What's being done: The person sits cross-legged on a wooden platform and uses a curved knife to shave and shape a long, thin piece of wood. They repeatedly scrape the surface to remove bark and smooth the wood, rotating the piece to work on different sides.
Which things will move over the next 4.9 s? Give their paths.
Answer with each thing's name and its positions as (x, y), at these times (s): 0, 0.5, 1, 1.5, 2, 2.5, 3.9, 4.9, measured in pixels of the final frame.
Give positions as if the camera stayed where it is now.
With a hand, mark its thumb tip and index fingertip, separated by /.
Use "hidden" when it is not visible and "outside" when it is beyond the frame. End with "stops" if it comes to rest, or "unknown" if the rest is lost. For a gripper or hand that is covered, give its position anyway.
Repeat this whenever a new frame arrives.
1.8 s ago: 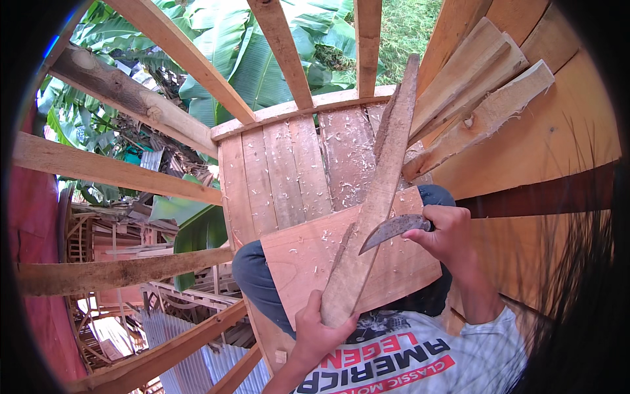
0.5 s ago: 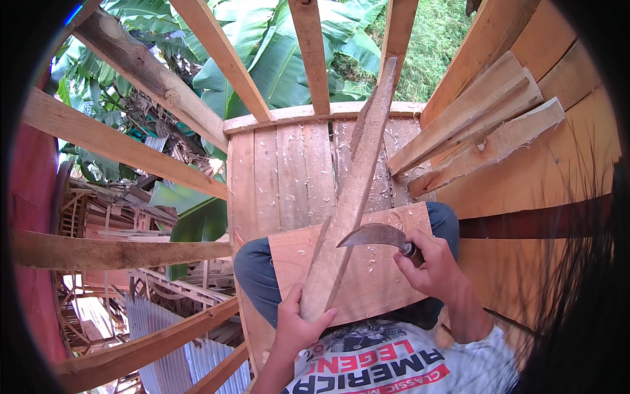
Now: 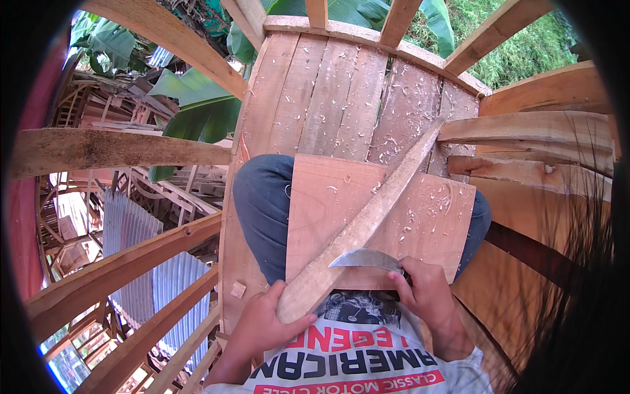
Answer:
long thin piece of wood: (369, 219) (374, 222) (379, 226) (379, 224) (377, 224) (376, 223) (379, 222) (382, 224)
curved knife: (372, 258) (376, 262) (437, 216) (382, 263) (448, 212) (385, 258) (389, 256) (392, 256)
left hand: (314, 318)/(293, 294) (326, 323)/(309, 303) (328, 327)/(311, 310) (327, 325)/(303, 306) (326, 325)/(301, 308) (329, 323)/(305, 302) (324, 326)/(310, 291) (328, 326)/(309, 306)
right hand: (391, 274)/(399, 271) (389, 272)/(410, 271) (442, 233)/(453, 245) (390, 275)/(416, 273) (447, 236)/(461, 247) (392, 270)/(419, 272) (394, 267)/(422, 269) (400, 266)/(426, 272)

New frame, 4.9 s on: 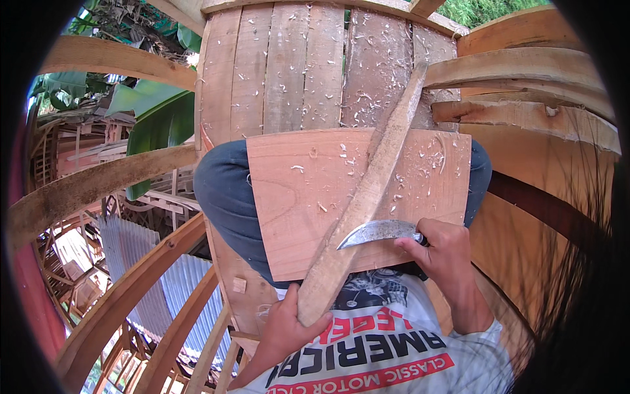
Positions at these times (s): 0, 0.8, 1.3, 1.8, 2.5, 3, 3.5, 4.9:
curved knife: (386, 229) (385, 230) (405, 216) (378, 243) (378, 239) (388, 224) (382, 242) (412, 215)
right hand: (396, 240)/(426, 240) (392, 243)/(424, 238) (414, 228)/(438, 232) (388, 256)/(417, 252) (386, 251)/(416, 244) (398, 235)/(427, 234) (393, 251)/(423, 249) (419, 227)/(445, 231)

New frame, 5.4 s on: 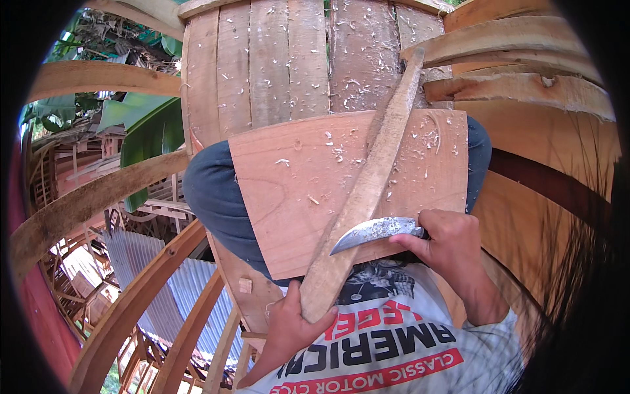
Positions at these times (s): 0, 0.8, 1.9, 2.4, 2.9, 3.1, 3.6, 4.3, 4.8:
long thin piece of wood: (369, 183) (366, 182) (367, 176) (372, 178) (371, 176) (371, 176) (384, 185) (380, 183) (386, 185)
curved knife: (382, 228) (452, 123) (392, 198) (383, 227) (384, 215) (397, 186) (434, 164) (401, 209) (397, 227)
left hand: (336, 309)/(307, 290) (336, 308)/(307, 288) (338, 306)/(315, 283) (338, 310)/(316, 283) (338, 311)/(321, 280) (337, 310)/(321, 280) (342, 310)/(319, 285) (344, 309)/(312, 276) (345, 308)/(316, 278)
right hand: (392, 241)/(426, 234) (455, 146)/(476, 168) (405, 200)/(439, 198) (397, 234)/(429, 227) (393, 222)/(430, 213) (404, 197)/(442, 194) (443, 176)/(469, 186) (412, 215)/(449, 214) (411, 231)/(444, 227)

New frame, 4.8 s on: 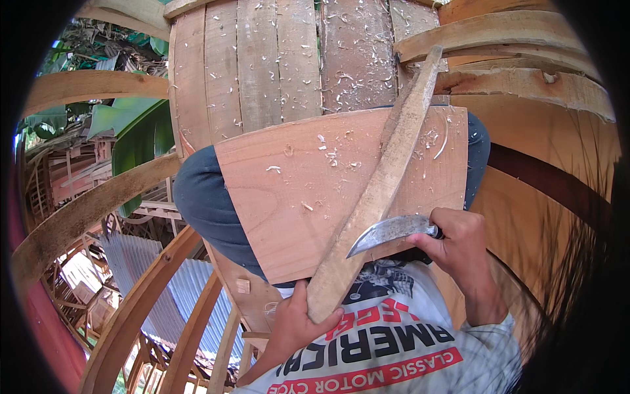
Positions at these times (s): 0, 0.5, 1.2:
curved knife: (396, 228) (398, 215) (508, 97)
right hand: (409, 232)/(443, 226) (405, 226)/(443, 219) (501, 118)/(513, 151)

